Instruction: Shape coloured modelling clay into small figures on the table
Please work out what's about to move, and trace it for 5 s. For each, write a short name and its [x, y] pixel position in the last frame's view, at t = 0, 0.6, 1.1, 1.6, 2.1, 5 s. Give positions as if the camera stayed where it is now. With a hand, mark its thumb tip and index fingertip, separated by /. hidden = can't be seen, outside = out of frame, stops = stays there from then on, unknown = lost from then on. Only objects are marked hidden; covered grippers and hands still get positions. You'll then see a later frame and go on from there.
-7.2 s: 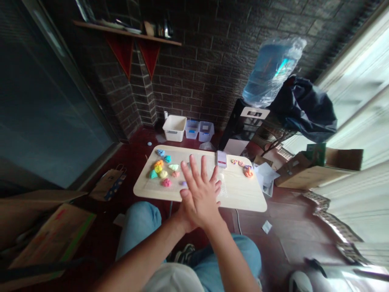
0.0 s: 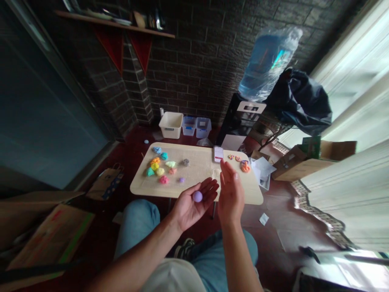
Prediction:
round purple clay piece: [198, 196] [187, 198] [194, 177] [193, 176] [193, 177] [187, 177]
left hand: [202, 184]/[210, 179] [190, 179]/[202, 177] [175, 176]/[181, 176] [187, 179]/[185, 174] [187, 178]/[187, 175] [182, 186]/[194, 175]
right hand: [234, 177]/[225, 164] [187, 204]/[189, 191] [194, 179]/[195, 176] [193, 177]/[195, 173] [193, 178]/[196, 173] [202, 197]/[206, 177]

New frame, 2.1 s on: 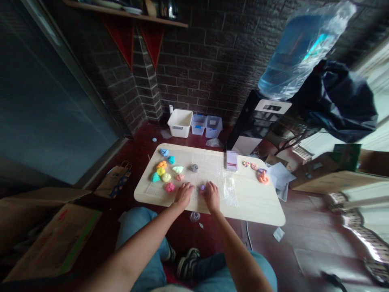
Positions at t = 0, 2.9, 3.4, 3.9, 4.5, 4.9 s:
round purple clay piece: [202, 187] [199, 204] stops
smaller purple clay piece: hidden hidden [192, 266] [197, 250] [202, 233] [189, 232]
left hand: [196, 189]/[196, 185] [192, 218]/[208, 199] [186, 209]/[209, 195] [197, 218]/[216, 205] [212, 231]/[218, 212] [185, 196]/[199, 184]
right hand: [203, 189]/[206, 183] [222, 242]/[225, 209] [199, 258]/[214, 221] [225, 242]/[229, 208] [243, 202]/[236, 186] [200, 230]/[204, 201]

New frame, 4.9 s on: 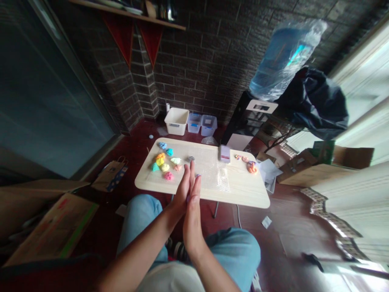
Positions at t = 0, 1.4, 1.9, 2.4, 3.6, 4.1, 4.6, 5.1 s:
round purple clay piece: [198, 175] [198, 175] [198, 175] [200, 171] [192, 191] [190, 195] [193, 192] hidden
smaller purple clay piece: [188, 199] [204, 204] [185, 187] [189, 173] hidden hidden hidden hidden
left hand: [186, 170]/[197, 164] [201, 185]/[214, 184] [188, 178]/[189, 178] [191, 168]/[191, 167] [192, 164]/[208, 161] [193, 165]/[206, 160] [192, 164]/[209, 161] [190, 164]/[205, 159]
right hand: [198, 190]/[201, 175] [216, 187]/[220, 177] [197, 173]/[200, 170] [199, 173]/[201, 170] [195, 165]/[188, 155] [191, 168]/[188, 156] [201, 163]/[191, 158] [198, 165]/[188, 158]

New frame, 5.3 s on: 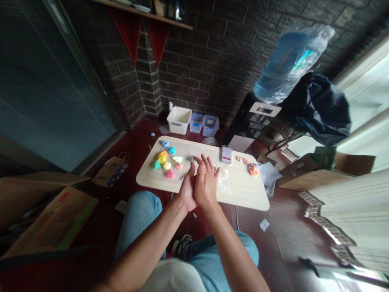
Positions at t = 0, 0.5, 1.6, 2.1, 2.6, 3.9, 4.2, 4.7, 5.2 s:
round purple clay piece: hidden hidden [191, 181] [210, 179] [206, 177] stops
pale green clay lump: [177, 159] [177, 159] [177, 159] [177, 159] [177, 159] [178, 156] [188, 154] [197, 193] [198, 201]
left hand: [194, 162]/[210, 160] [192, 160]/[208, 157] [179, 157]/[197, 155] [208, 179]/[208, 175] [197, 181]/[195, 175] [185, 155]/[183, 152] [191, 157]/[189, 152] [195, 198]/[197, 190] [195, 202]/[196, 201]
right hand: [202, 164]/[193, 157] [201, 162]/[193, 155] [194, 182]/[193, 182] [210, 180]/[209, 181] [207, 177]/[206, 179] [211, 194]/[209, 199] [215, 190]/[212, 195] [197, 196]/[197, 189] [197, 200]/[200, 202]

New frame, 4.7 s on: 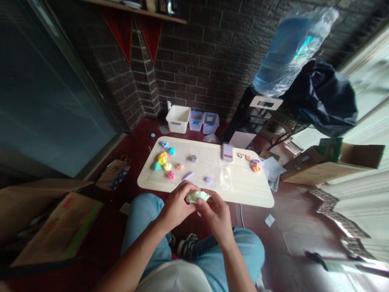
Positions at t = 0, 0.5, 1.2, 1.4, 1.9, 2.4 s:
pale green clay lump: [198, 197] [199, 206] [196, 202] stops
left hand: [197, 201]/[197, 193] [196, 205]/[197, 205] [200, 209]/[198, 198] [199, 208]/[203, 189] [202, 208]/[203, 193] [201, 201]/[203, 200]
right hand: [198, 200]/[198, 192] [198, 205]/[201, 206] [203, 206]/[200, 196] [205, 201]/[202, 200] [210, 198]/[200, 203] [200, 208]/[200, 192]

